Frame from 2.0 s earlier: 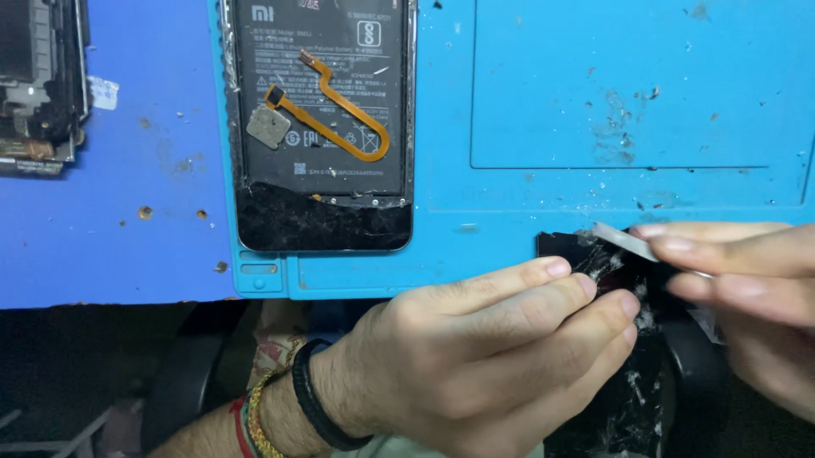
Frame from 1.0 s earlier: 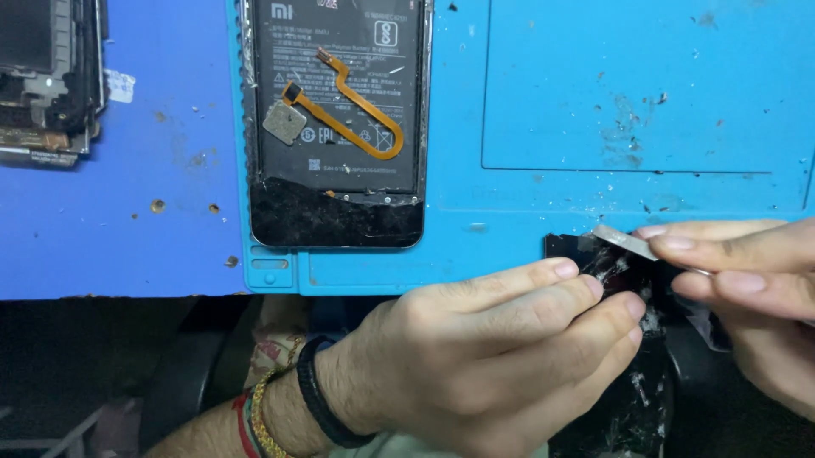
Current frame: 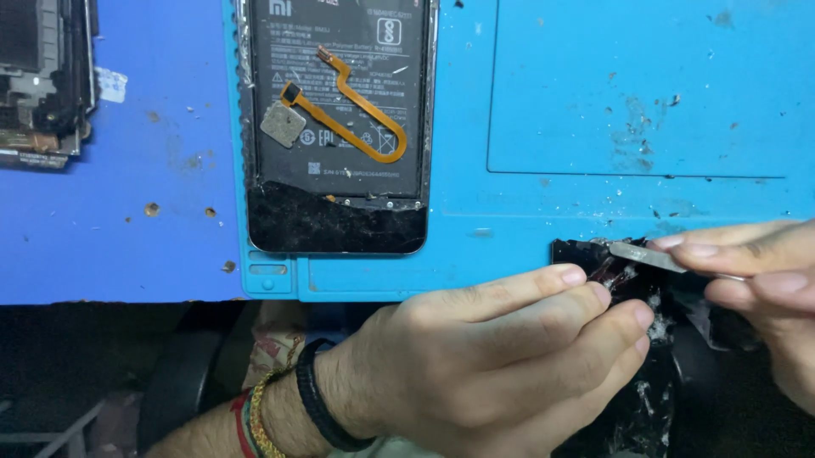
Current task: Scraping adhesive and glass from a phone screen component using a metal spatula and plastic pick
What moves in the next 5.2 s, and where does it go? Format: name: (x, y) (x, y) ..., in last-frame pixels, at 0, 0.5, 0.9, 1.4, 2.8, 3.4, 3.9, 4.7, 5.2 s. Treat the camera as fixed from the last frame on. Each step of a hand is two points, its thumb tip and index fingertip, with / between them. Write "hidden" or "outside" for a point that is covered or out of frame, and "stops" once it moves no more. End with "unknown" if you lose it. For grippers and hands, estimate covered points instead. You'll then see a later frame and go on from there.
cracked black glass panel: (637, 331) (636, 334) (644, 340) (645, 346) (659, 357) (650, 340) (649, 344) (655, 343) (657, 320)
metal scalpel-like spatula: (703, 271) (707, 264) (678, 274) (668, 262) (766, 230) (729, 236) (727, 240) (726, 268) (726, 281)
left hand: (614, 367)/(636, 343) (622, 361)/(634, 342) (616, 365)/(636, 341) (610, 376)/(645, 340) (645, 383)/(660, 348) (633, 366)/(649, 336) (630, 375)/(650, 338) (636, 369)/(658, 341) (656, 370)/(669, 344)
right hand: (753, 289)/(738, 292) (745, 278)/(756, 271) (705, 303)/(722, 285) (690, 271)/(687, 249) (799, 211)/(742, 210) (761, 224)/(748, 222) (747, 216)/(737, 228) (754, 285)/(755, 278) unknown

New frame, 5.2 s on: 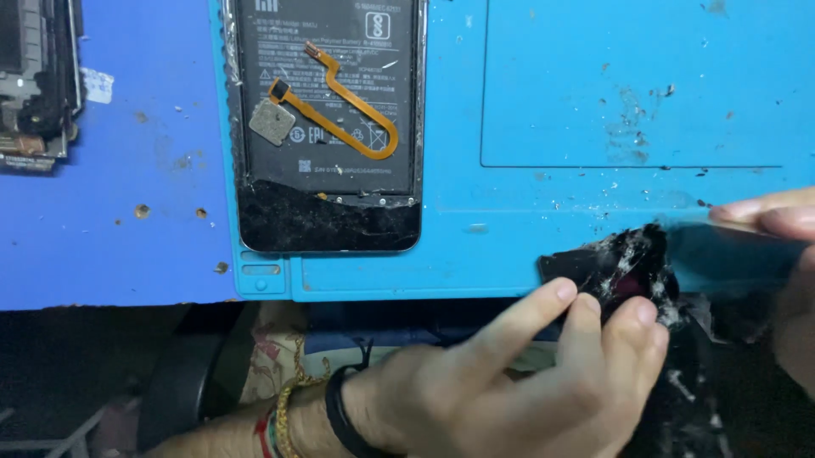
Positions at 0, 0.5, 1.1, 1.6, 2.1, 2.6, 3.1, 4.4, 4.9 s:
cracked black glass panel: (647, 312) (669, 285) (656, 286) (655, 289) (646, 289) (654, 294) (643, 289) (643, 291) (634, 289)
metal scalpel-like spatula: (718, 273) (719, 287) (672, 319) (701, 288) (693, 304) (665, 292) (698, 283) (704, 278) (680, 291)
left hand: (647, 362)/(658, 335) (705, 393)/(681, 325) (633, 375)/(650, 336) (632, 387)/(653, 338) (631, 371)/(645, 335) (638, 392)/(648, 351) (627, 389)/(640, 351) (620, 393)/(655, 349) (622, 392)/(622, 357)

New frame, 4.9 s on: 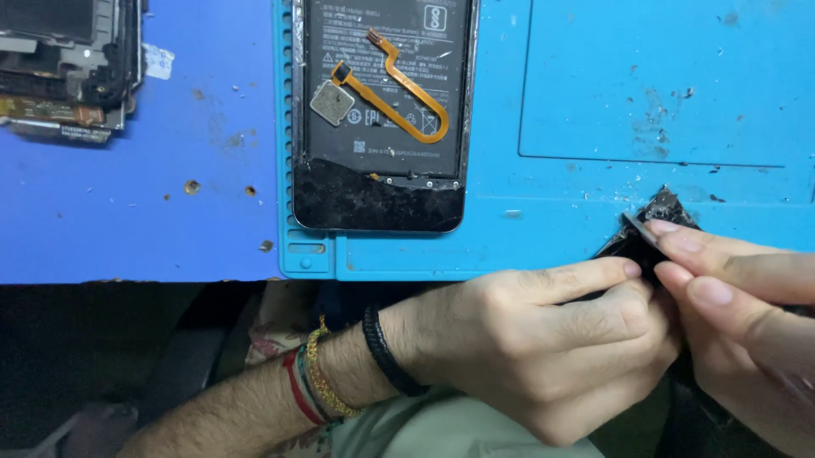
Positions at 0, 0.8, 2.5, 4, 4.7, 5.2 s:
cracked black glass panel: (660, 267) (653, 270) (703, 331) (631, 290) (626, 300) (626, 304)
metal scalpel-like spatula: (688, 280) (681, 277) hidden (690, 210) (693, 204) (699, 212)
left hand: (657, 357)/(644, 335) (653, 357)/(654, 330) (702, 383)/(726, 370) (615, 314)/(612, 315) (612, 311)/(608, 318) (612, 322)/(613, 317)
right hand: (677, 305)/(697, 284) (682, 318)/(675, 273) unknown

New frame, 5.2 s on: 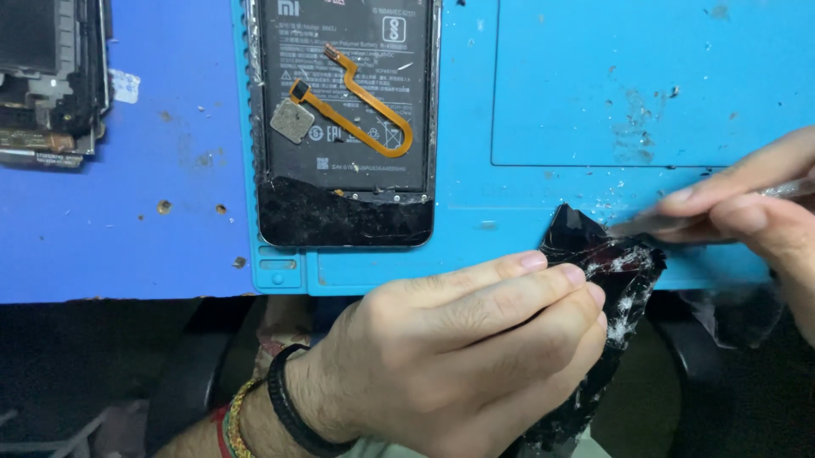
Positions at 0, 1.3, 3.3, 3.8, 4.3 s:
cracked black glass panel: (609, 318) (614, 322) (620, 400) (529, 367) (513, 385)
metal scalpel-like spatula: (707, 211) (719, 218) outside hidden hidden
left hand: (592, 338)/(597, 331) (590, 343)/(594, 330) (586, 413)/(588, 378) (494, 360)/(517, 330) (487, 373)/(515, 354)
right hand: (715, 189)/(668, 200) (737, 196)/(675, 204) outside outside outside

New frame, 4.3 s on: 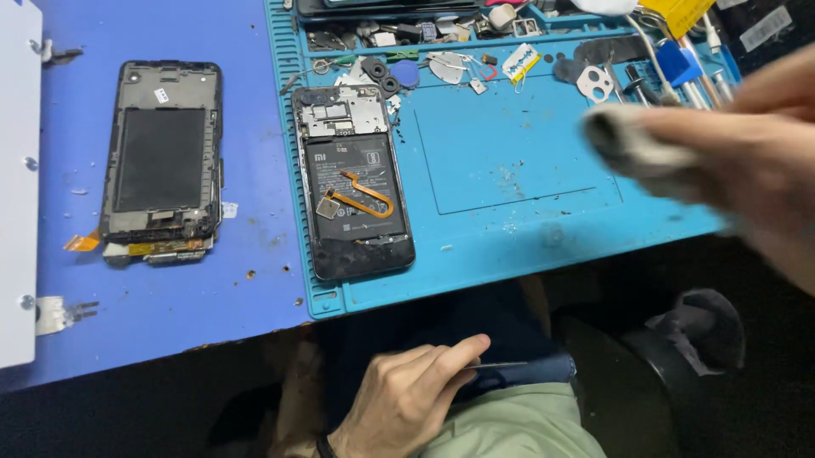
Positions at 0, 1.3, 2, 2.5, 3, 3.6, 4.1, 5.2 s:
cracked black glass panel: (490, 365) (501, 380) (507, 374) (504, 377) (500, 370) (503, 372) (500, 375) (491, 375)
dirty off-white cloth: (643, 150) outside (546, 144) (616, 131) (687, 194) (751, 355) hidden (787, 282)
left hand: (472, 367)/(483, 338) (451, 374)/(485, 366) (455, 372)/(487, 364) (452, 372)/(485, 370) (448, 369)/(482, 362) (455, 375)/(485, 367) (445, 375)/(479, 367) (421, 367)/(469, 354)
right hand: (619, 150)/(588, 122) (669, 224)/(548, 220) (593, 157)/(549, 128) (692, 135)/(620, 98) (767, 194)/(676, 155) (722, 191)/(660, 181) unknown

